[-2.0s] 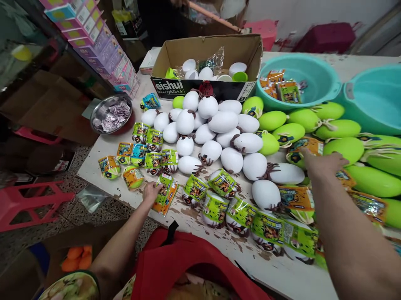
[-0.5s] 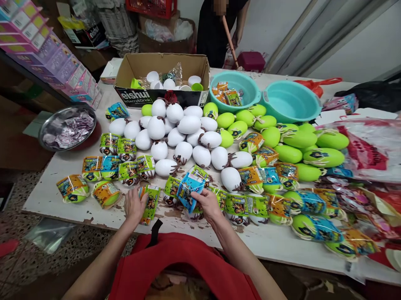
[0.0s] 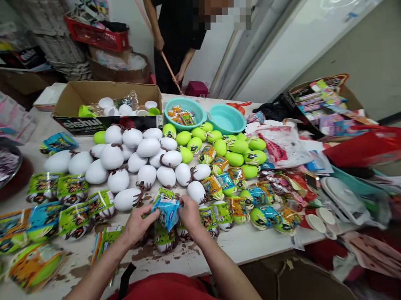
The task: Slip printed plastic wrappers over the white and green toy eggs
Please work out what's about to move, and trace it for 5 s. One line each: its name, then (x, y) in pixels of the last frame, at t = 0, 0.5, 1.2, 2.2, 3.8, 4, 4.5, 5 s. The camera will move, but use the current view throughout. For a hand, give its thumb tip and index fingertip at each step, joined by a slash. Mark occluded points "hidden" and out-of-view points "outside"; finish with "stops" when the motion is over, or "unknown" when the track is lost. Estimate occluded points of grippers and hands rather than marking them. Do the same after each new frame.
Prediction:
blue printed wrapper: (167, 208) (154, 191) (164, 215) (161, 225) (233, 165) stops
green toy egg: (185, 154) (185, 153) (182, 247) (162, 245) (234, 170) stops
green printed wrapper: (112, 242) (112, 242) (112, 242) (112, 242) (95, 254) (83, 262) (92, 263) (134, 228)
left hand: (159, 210)/(159, 213) (154, 180)/(155, 179) (163, 204)/(167, 204) (156, 234)/(165, 219) (94, 245)/(94, 250) (81, 253)/(85, 251) (100, 247)/(105, 249) (134, 220)/(134, 226)
right hand: (177, 207)/(176, 207) (185, 153)/(191, 151) (186, 246)/(177, 226) (164, 245)/(162, 222) (216, 186)/(237, 181) (161, 219)/(166, 207) (103, 249)/(111, 252) (155, 217)/(155, 220)

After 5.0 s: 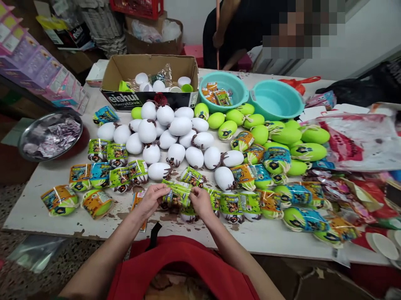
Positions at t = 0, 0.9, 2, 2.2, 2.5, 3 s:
green printed wrapper: (176, 195) (193, 174) (192, 207) (192, 212) (225, 184) hidden
white toy egg with brown claw: (224, 178) (216, 176) (190, 228) (192, 218) (224, 190) hidden
left hand: (171, 189)/(170, 194) (188, 168)/(190, 167) (190, 219)/(194, 204) (189, 226)/(194, 211) (157, 193)/(158, 193) (137, 205)/(132, 209)
right hand: (187, 191)/(186, 194) (216, 178)/(222, 170) (200, 220)/(194, 205) (198, 228)/(193, 211) (221, 195)/(222, 192) unknown

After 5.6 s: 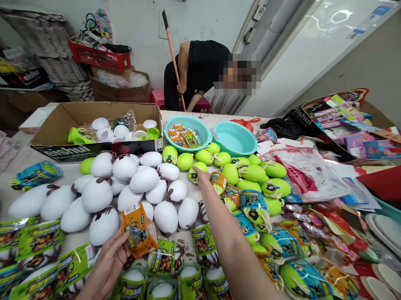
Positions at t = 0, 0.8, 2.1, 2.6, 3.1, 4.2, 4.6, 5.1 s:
orange printed wrapper: (139, 231) outside outside (180, 241) (193, 186) stops
green toy egg: hidden outside outside (179, 243) (192, 190) stops
left hand: (130, 232)/(132, 221) outside/(132, 289) outside outside outside outside outside outside

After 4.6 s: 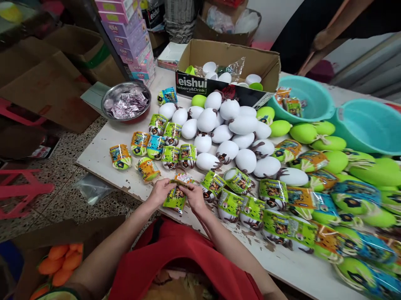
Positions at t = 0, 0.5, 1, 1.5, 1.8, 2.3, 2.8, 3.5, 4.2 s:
green printed wrapper: (176, 197) (191, 186) (180, 171) (174, 165) (177, 176) (185, 189) (198, 193) (226, 163) (216, 165)
white toy egg with brown claw: (207, 162) (207, 162) (206, 161) (210, 156) (202, 185) (194, 197) (195, 214) (225, 168) (215, 168)
orange printed wrapper: (183, 178) (183, 178) (183, 178) (183, 178) (183, 178) (183, 178) (183, 178) (180, 191) (173, 193)
left hand: (176, 183)/(173, 188) (185, 177)/(184, 179) (177, 164)/(179, 164) (169, 164)/(168, 168) (176, 165)/(178, 167) (193, 180)/(192, 184) (198, 208)/(201, 193) (176, 186)/(170, 187) (167, 184)/(169, 188)
right hand: (178, 185)/(178, 187) (200, 180)/(198, 186) (203, 167)/(208, 155) (208, 162)/(215, 148) (206, 185)/(202, 174) (196, 207)/(190, 182) (209, 213)/(201, 192) (222, 170)/(228, 163) (196, 180)/(195, 180)

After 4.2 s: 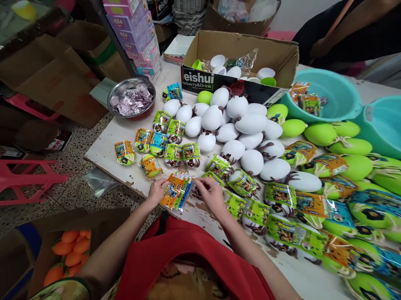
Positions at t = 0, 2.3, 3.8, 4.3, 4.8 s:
orange printed wrapper: (174, 192) (344, 193) (309, 254) (308, 238) (330, 210)
green toy egg: hidden hidden (327, 293) (309, 247) (327, 218)
green printed wrapper: (182, 194) (181, 188) (181, 188) (181, 188) (174, 190)
left hand: (168, 182)/(169, 186) (337, 183)/(328, 180) (309, 274)/(292, 245) (238, 218)/(232, 212) (174, 187)/(173, 190)

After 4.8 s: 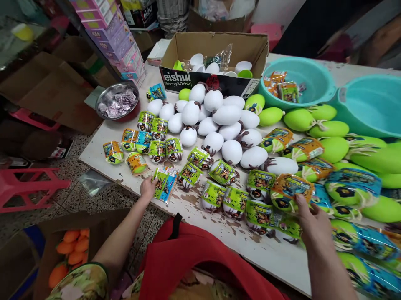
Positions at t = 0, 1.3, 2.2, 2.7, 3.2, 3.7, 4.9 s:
orange printed wrapper: (293, 187) (292, 196) stops
green printed wrapper: (159, 183) (196, 160) (211, 178) (223, 185) (225, 210) (220, 212) (228, 154)
white toy egg with brown claw: (232, 152) (233, 150) (221, 196) (219, 208) (218, 222) (219, 207) (230, 157)
left hand: (156, 179)/(156, 182) (196, 153)/(196, 152) (222, 171)/(221, 173) (218, 191)/(217, 182) (216, 223)/(221, 204) (211, 224)/(217, 207) (157, 180)/(158, 185)
right hand: (295, 195)/(302, 199) (230, 156)/(232, 155) (230, 199)/(221, 187) (233, 213)/(222, 190) (227, 230)/(220, 207) (221, 228)/(216, 207) (189, 184)/(192, 173)

